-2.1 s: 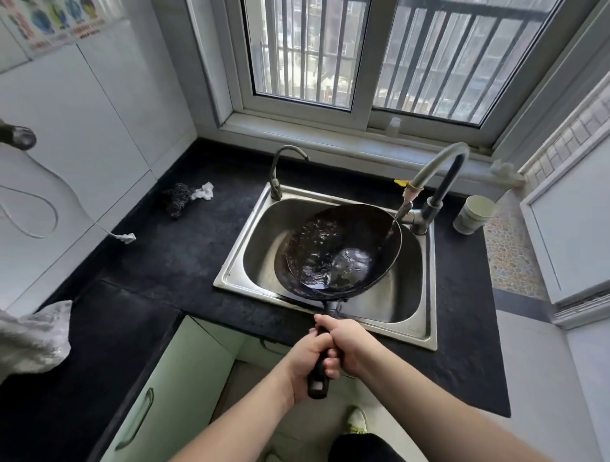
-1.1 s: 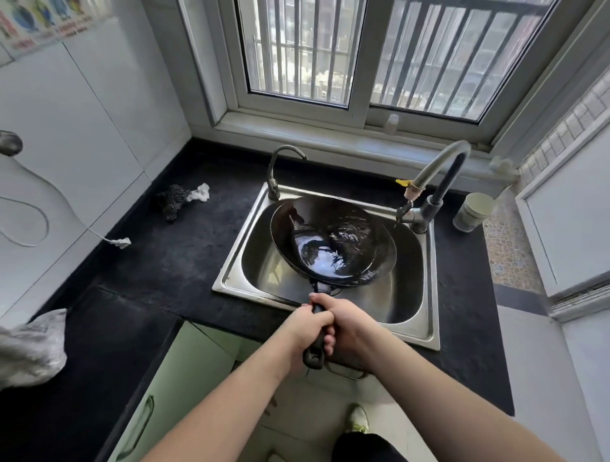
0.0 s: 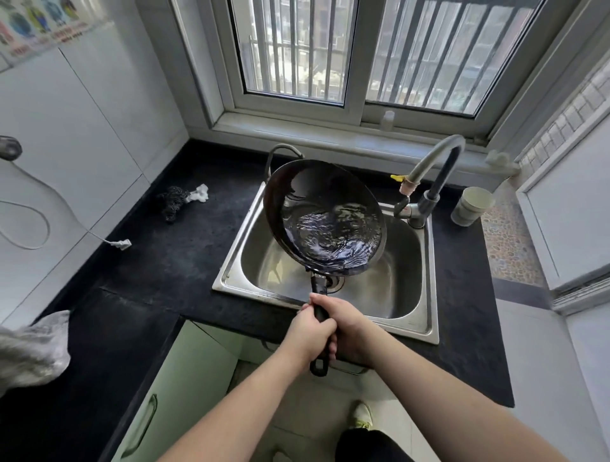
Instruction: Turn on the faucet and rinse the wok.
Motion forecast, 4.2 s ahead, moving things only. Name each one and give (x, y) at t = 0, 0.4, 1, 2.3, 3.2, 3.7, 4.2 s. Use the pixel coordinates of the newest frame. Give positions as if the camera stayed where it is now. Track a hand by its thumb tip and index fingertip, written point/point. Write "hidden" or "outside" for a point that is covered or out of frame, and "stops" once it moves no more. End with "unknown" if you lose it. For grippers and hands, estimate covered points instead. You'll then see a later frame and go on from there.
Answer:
black wok with handle: (325, 218) (339, 241) (338, 229) (330, 232) (329, 234) (317, 241) (319, 240)
left hand: (329, 324)/(333, 318) (340, 305)/(340, 305) (353, 350)/(353, 339) (313, 331)/(314, 323) (281, 331)/(276, 326) (284, 346)/(280, 359) (284, 342)/(286, 348)
right hand: (308, 297)/(304, 313) (317, 288)/(325, 302) (323, 317)/(326, 332) (292, 300)/(284, 317) (274, 296)/(276, 307) (270, 303)/(273, 323) (274, 302)/(276, 315)

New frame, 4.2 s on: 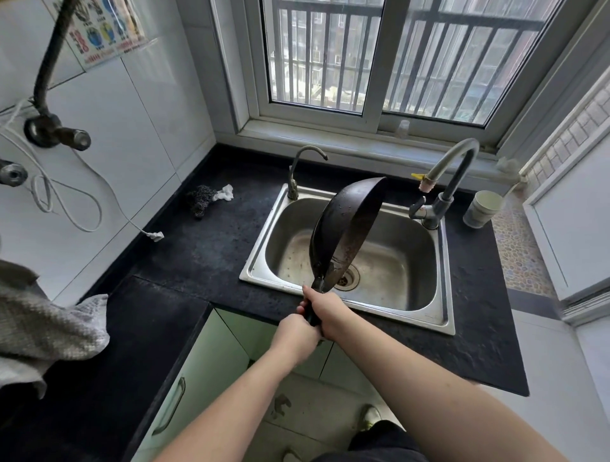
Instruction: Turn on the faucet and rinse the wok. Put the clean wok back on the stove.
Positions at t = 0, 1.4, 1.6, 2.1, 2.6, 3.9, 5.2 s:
black wok with handle: (344, 231) (352, 223) (355, 225) (357, 214) (349, 211) (376, 218) (285, 321)
left hand: (311, 325)/(311, 332) (318, 328)/(315, 335) (320, 329)/(319, 337) (325, 333)/(322, 341) (320, 328)/(317, 335) (351, 335)/(348, 340) outside
right hand: (302, 287)/(304, 299) (304, 300)/(308, 297) (306, 299)/(311, 297) (306, 298)/(311, 300) (301, 293)/(304, 296) (327, 301)/(330, 303) (296, 437)/outside

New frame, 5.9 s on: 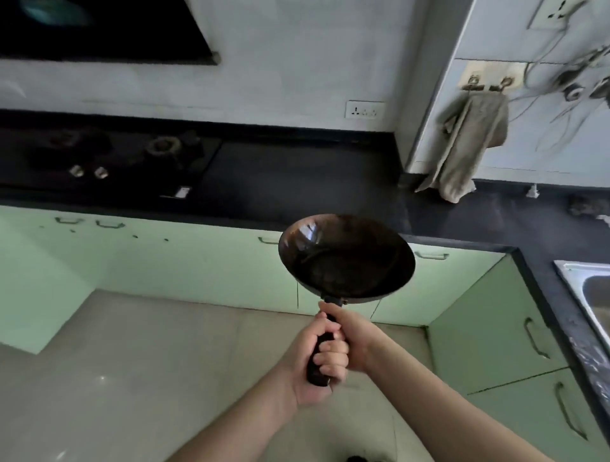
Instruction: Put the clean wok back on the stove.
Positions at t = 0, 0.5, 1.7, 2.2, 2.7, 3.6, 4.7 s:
black wok with handle: (347, 258) (168, 240) outside outside outside outside outside
left hand: (342, 324)/(333, 336) (183, 337)/(174, 351) outside outside outside outside outside
right hand: (317, 307)/(329, 330) (164, 314)/(167, 334) outside outside outside outside outside

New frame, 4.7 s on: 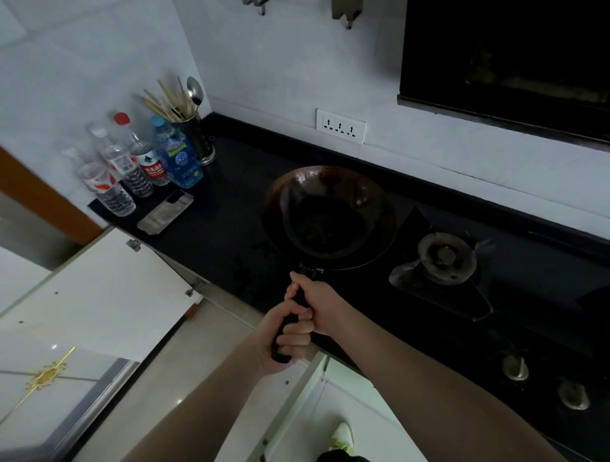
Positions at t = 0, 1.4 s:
black wok with handle: (329, 218) (316, 214)
left hand: (313, 312)/(300, 318) (284, 302)/(281, 315)
right hand: (291, 274)/(295, 290) (290, 284)/(283, 288)

